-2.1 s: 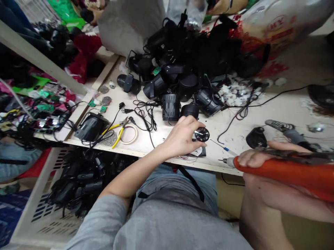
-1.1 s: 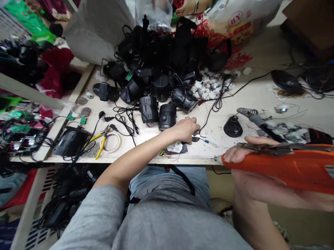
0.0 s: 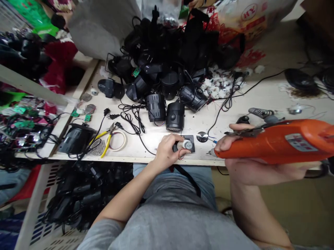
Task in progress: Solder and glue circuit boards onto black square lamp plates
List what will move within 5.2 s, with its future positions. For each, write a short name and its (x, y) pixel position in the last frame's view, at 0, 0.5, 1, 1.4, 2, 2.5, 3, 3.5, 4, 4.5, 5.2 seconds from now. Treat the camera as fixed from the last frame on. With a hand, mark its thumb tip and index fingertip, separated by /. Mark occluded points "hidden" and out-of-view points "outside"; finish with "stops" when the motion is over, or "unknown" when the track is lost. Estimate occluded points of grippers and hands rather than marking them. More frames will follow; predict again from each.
orange electric screwdriver: (277, 142) (267, 144) (264, 135) (262, 138) (264, 139) (251, 135) (236, 127) (234, 123) (263, 135) (256, 99) (280, 86)
left hand: (191, 151)/(184, 142) (191, 144)/(185, 137) (192, 146)/(188, 137) (192, 145)/(188, 137) (182, 147)/(187, 135) (183, 142)/(180, 145) (184, 145)/(182, 148) (184, 145)/(182, 147) (183, 143)/(184, 144) (191, 142)/(191, 145) (197, 139)/(191, 141)
right hand: (320, 165)/(243, 128) (314, 180)/(224, 120) (285, 154)/(219, 115) (302, 163)/(221, 117) (302, 161)/(223, 119) (278, 155)/(204, 116) (242, 142)/(189, 118) (246, 136)/(191, 119) (318, 148)/(223, 111) (264, 105)/(246, 95) (188, 150)/(193, 131)

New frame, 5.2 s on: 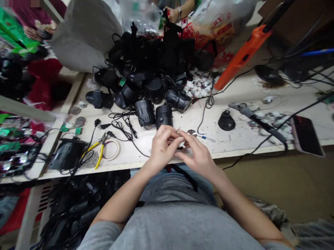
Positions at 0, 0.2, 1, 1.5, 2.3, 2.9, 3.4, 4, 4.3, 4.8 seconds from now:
orange electric screwdriver: (241, 59) (241, 59) (241, 59) (241, 59) (241, 59) (241, 59) (231, 65) (231, 133) (230, 134) (234, 139)
small round silver motor: (182, 144) (222, 169) hidden hidden hidden hidden hidden hidden hidden hidden
small motor with white gearbox: hidden hidden (155, 149) (179, 137) (172, 140) (172, 140) (175, 140) stops
left hand: (183, 137)/(179, 140) (169, 141)/(166, 144) (155, 156)/(156, 158) (168, 150)/(169, 151) (172, 153)/(173, 154) (173, 152)/(173, 155) (167, 150)/(166, 149) (176, 151)/(176, 151) (178, 151)/(178, 151) (179, 153)/(180, 154)
right hand: (178, 149)/(178, 130) (199, 162)/(198, 149) unknown

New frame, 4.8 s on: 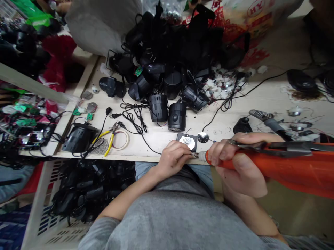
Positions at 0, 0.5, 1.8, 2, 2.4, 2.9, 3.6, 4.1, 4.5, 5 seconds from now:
orange electric screwdriver: (277, 164) (277, 158) (238, 128) (235, 128) (256, 133) (250, 137) (201, 119) (183, 114) (243, 93) (292, 77)
left hand: (191, 155)/(192, 156) (194, 156)/(195, 157) (191, 144)/(187, 147) (192, 144)/(187, 147) (191, 144)/(187, 146) (189, 146)/(189, 148) (190, 143)/(188, 137) (191, 143)/(188, 138) (183, 154)/(175, 146) (183, 154)/(176, 142)
right hand: (233, 154)/(246, 144) (232, 153)/(237, 136) (266, 142)/(207, 120) (270, 144)/(204, 124) (267, 133)/(218, 116) (266, 146)/(210, 126) (241, 145)/(189, 119) (252, 136)/(186, 123) unknown

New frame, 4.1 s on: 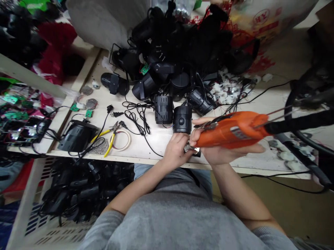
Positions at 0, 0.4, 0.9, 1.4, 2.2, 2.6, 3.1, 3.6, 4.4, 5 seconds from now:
orange electric screwdriver: hidden (297, 104) (327, 92) stops
black square plate: (195, 150) (190, 146) (188, 145) (189, 145) hidden hidden (199, 143) stops
white LED circuit board with cable: (194, 149) (192, 147) (190, 146) (190, 146) (196, 147) (187, 146) (192, 147) (199, 149) hidden hidden
left hand: (195, 148)/(193, 142) (186, 158)/(179, 149) (186, 158)/(179, 145) (190, 159)/(183, 143) (198, 158)/(191, 140) (191, 153)/(183, 139) (195, 153)/(188, 141) (200, 158)/(192, 140) (208, 148)/(209, 140) (208, 145)/(210, 139)

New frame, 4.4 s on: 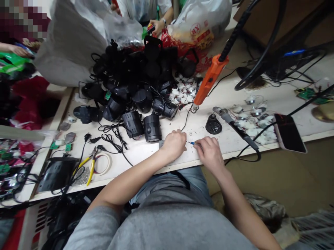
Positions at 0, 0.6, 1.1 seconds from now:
orange electric screwdriver: (210, 80) (210, 80) (219, 89)
left hand: (184, 148)/(183, 139) (182, 145)/(183, 138) (171, 134)/(166, 125)
right hand: (195, 144)/(193, 144) (196, 143)/(195, 145) (198, 104)/(221, 84)

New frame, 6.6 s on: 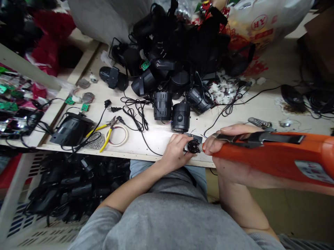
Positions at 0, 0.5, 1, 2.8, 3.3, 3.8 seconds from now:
orange electric screwdriver: (274, 154) (272, 153) hidden (260, 117) (260, 117) hidden
white LED circuit board with cable: (187, 147) (186, 147) (188, 145) (211, 129) (149, 167) outside
left hand: (195, 152)/(195, 139) (196, 151)/(193, 141) (197, 153)/(193, 140) (145, 132)/(149, 128) unknown
right hand: (283, 163)/(228, 133) (273, 157)/(221, 137) unknown

